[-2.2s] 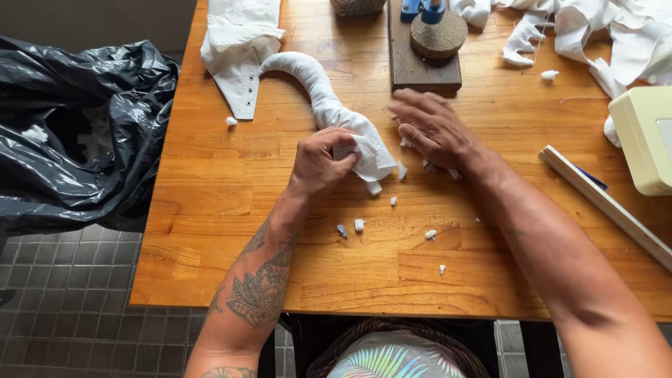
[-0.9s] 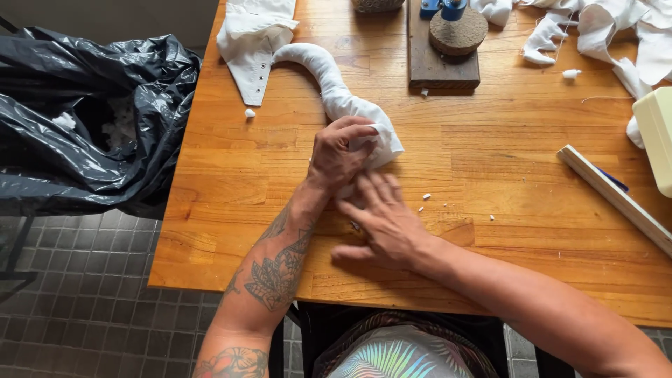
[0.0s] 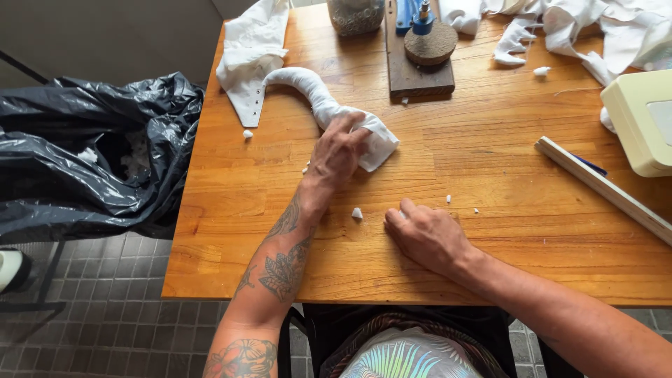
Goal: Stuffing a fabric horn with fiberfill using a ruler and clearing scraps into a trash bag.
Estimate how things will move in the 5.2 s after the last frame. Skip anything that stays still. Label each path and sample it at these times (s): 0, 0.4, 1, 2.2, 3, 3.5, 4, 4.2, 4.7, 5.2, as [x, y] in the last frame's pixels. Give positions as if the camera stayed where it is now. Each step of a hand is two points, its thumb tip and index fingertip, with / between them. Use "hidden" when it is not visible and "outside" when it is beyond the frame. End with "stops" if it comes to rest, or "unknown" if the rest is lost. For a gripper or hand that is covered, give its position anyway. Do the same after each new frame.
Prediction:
white fabric horn: [328, 109] [337, 111] [422, 116] [410, 124] [421, 125] [422, 124] [421, 108] [421, 113] [403, 104] [379, 97]
left hand: [364, 142]/[371, 135] [399, 137]/[403, 118] [450, 123]/[461, 90] [429, 132]/[427, 75] [428, 137]/[411, 111] [427, 105]/[416, 127] [421, 65]/[406, 92] [429, 71]/[411, 98] [389, 57]/[373, 86] [359, 47]/[345, 76]
right hand: [397, 225]/[393, 218] [437, 146]/[434, 126] [452, 108]/[456, 110] [441, 108]/[453, 112] [462, 126]/[473, 126] [509, 130]/[524, 86] [473, 112]/[461, 116] [410, 167]/[423, 129] [451, 187]/[448, 166] [329, 239]/[332, 166]

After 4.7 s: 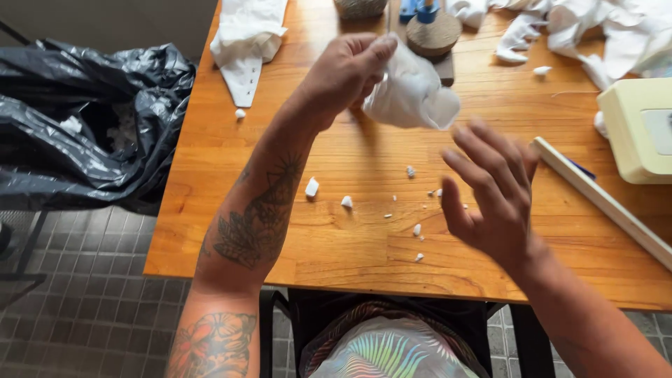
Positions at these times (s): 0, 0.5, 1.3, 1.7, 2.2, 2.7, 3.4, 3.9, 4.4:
white fabric horn: [404, 89] [380, 79] [355, 91] [351, 96] [364, 91] [349, 101] [353, 117] [374, 131] [397, 143]
bunch of white stuffing scraps: hidden hidden [421, 203] [421, 203] [421, 203] [421, 203] [421, 203] [437, 201] [425, 220]
left hand: [394, 39]/[375, 68] [364, 24]/[347, 54] [334, 44]/[326, 71] [329, 51]/[325, 76] [340, 46]/[329, 75] [326, 54]/[319, 80] [332, 69]/[330, 94] [369, 95]/[363, 120] [401, 115]/[383, 135]
right hand: [446, 176]/[445, 155] [320, 223]/[328, 149] [442, 141]/[442, 133] [498, 98]/[502, 108] [329, 174]/[319, 157] [394, 114]/[397, 109] [374, 134]/[377, 128] [421, 219]/[421, 195] [428, 223]/[429, 229]

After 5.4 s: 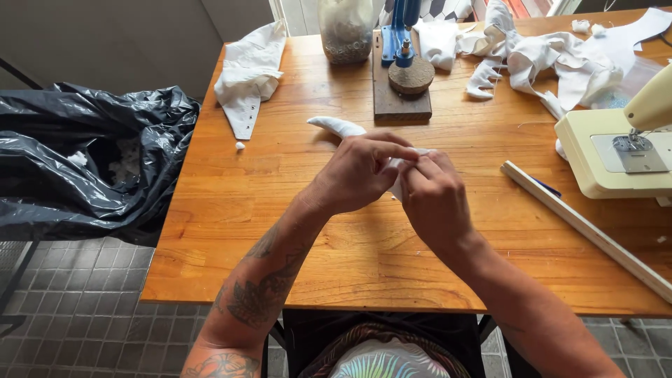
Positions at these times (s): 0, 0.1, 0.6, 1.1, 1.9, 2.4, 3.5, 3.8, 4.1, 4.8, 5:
white fabric horn: [355, 134] [355, 133] [365, 159] [358, 151] [348, 149] [331, 155] [342, 148] [357, 143] [364, 142] [359, 144] [345, 145]
long pale ruler: [588, 231] [588, 231] [588, 231] [558, 241] [440, 244] [438, 246] [433, 233] [422, 226] [421, 224] [415, 222] [402, 209]
left hand: [393, 168]/[418, 153] [393, 170]/[417, 155] [414, 199]/[417, 184] [400, 184]/[396, 183] [389, 212]/[410, 190] [378, 194]/[370, 164] [385, 165]/[398, 162] [403, 184]/[408, 184] [408, 182]/[410, 180] [363, 197]/[365, 200] [378, 207]/[367, 200]
right hand: [404, 164]/[403, 168] [405, 162]/[401, 165] [454, 232]/[440, 214] [574, 262]/[580, 260] [448, 259]/[454, 263] [446, 262]/[451, 259] [444, 250]/[444, 246] [428, 240]/[431, 238] [427, 238]/[433, 237] [421, 239]/[421, 215] [412, 222]/[408, 204]

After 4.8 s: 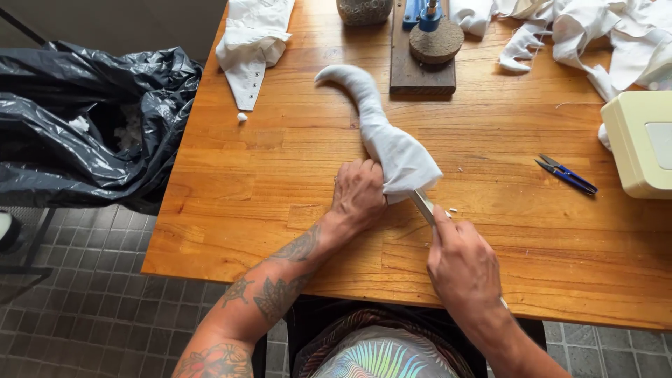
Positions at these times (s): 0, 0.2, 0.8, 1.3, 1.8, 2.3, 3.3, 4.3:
white fabric horn: [374, 122] [358, 122] [354, 121] [361, 115] [351, 115] [357, 118] [366, 115] [362, 114]
long pale ruler: [428, 213] [414, 198] [413, 191] [434, 231] [402, 199] [408, 204] [433, 231] [432, 216]
left hand: [373, 180]/[376, 183] [390, 192]/[378, 184] [375, 179]/[372, 178] [369, 161]/[357, 176] [358, 185]/[359, 179] [352, 174]/[353, 170] [361, 193]/[353, 194] [395, 160]/[402, 137]
right hand: [433, 232]/[435, 207] [424, 214]/[422, 193] [420, 204]/[417, 180] [446, 257]/[442, 227] [413, 216]/[408, 196] [415, 219]/[412, 199] [446, 257]/[441, 230] [442, 241]/[443, 214]

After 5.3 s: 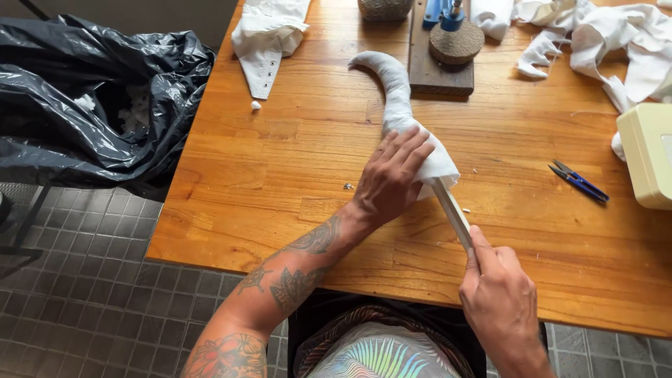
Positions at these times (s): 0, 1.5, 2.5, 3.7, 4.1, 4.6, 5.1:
white fabric horn: [398, 113] [399, 114] [387, 126] [384, 124] [385, 129] [356, 133] [377, 108]
long pale ruler: [460, 224] [461, 221] [453, 212] [455, 206] [455, 220] [429, 202] [448, 201]
left hand: [422, 173]/[432, 145] [425, 165]/[416, 145] [413, 184]/[407, 176] [431, 190]/[397, 175] [390, 191]/[392, 195] [409, 205]/[393, 200] [383, 156]/[380, 157]
right hand: [468, 256]/[473, 226] [466, 241]/[468, 213] [460, 232]/[455, 200] [465, 216]/[457, 199] [465, 244]/[463, 213] [439, 209]/[433, 192] [455, 217]/[455, 194]

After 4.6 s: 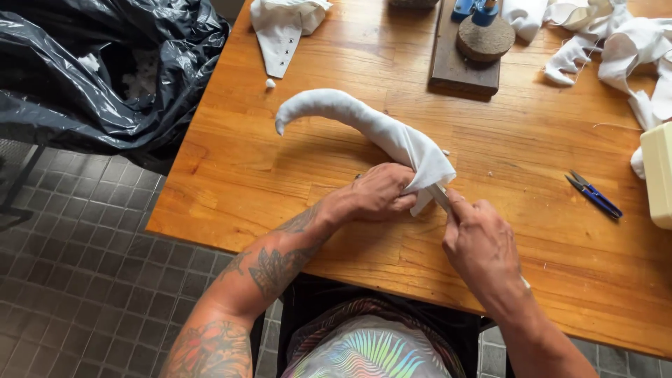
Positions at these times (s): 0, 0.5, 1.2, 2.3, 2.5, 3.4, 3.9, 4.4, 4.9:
white fabric horn: [374, 123] [399, 99] [397, 100] [392, 100] [391, 97] [410, 100] [404, 121] [425, 154] [429, 154]
long pale ruler: [443, 201] [463, 202] [557, 225] stops
left hand: [421, 202]/[405, 196] [399, 149]/[395, 150] [383, 150]/[385, 163] [404, 152]/[404, 153] [414, 152]/[416, 129] [399, 130]/[389, 121] [388, 130]/[388, 104] [408, 168]/[404, 145] [408, 167]/[421, 133]
right hand: [453, 209]/[447, 191] [469, 219]/[471, 195] [514, 220]/[521, 195] [404, 145]/[437, 136] [403, 148]/[426, 154] [410, 165]/[411, 158] [371, 182]/[373, 174] [440, 132]/[435, 117] [481, 121]/[460, 113]

